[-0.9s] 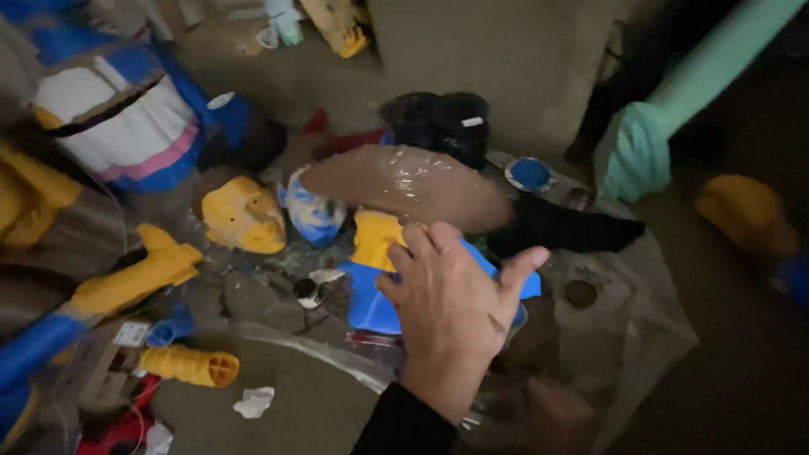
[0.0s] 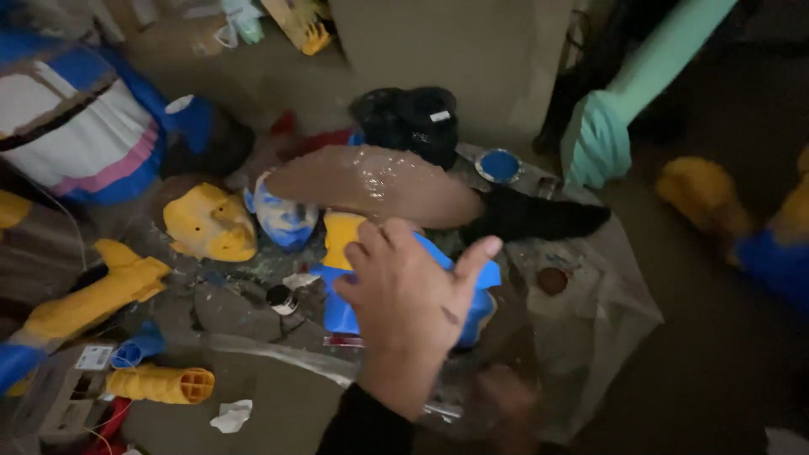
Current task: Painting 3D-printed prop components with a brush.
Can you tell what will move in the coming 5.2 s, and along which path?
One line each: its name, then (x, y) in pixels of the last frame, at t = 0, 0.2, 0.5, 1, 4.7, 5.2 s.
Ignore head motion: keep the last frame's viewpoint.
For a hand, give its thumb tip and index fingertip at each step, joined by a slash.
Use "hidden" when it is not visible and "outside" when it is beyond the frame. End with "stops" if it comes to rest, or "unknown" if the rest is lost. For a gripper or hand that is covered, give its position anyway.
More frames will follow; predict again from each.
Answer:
blue 3D-printed prop part: (411, 293) (427, 297) (433, 302) (436, 304) hidden hidden
crumpled gray-blue rag: hidden (604, 379) (574, 368) (532, 352) (610, 292) (594, 311)
left hand: (496, 244)/(404, 240) (470, 246)/(382, 229) (447, 247)/(363, 239) (441, 253)/(359, 247) unknown
right hand: (547, 355)/(555, 357) (572, 355)/(576, 358) (549, 376)/(560, 372) (549, 354)/(548, 358) (598, 303)/(596, 318) (584, 316)/(589, 329)

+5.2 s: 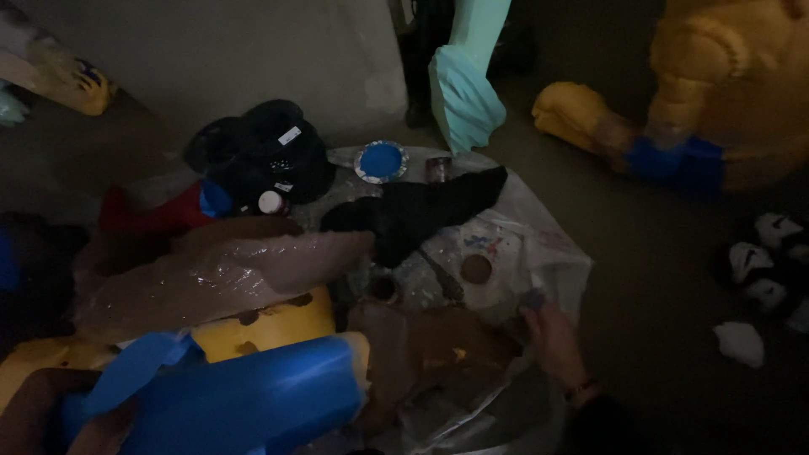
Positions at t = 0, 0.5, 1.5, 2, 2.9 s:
blue 3D-printed prop part: hidden hidden (238, 400) (259, 402) (267, 409)
crumpled gray-blue rag: (531, 302) (517, 314) (483, 341) (457, 337) (421, 296)
right hand: (523, 313)/(532, 323) (482, 348)/(492, 339) (499, 331)/(492, 350) (477, 328)/(482, 328) (447, 256)/(462, 271)

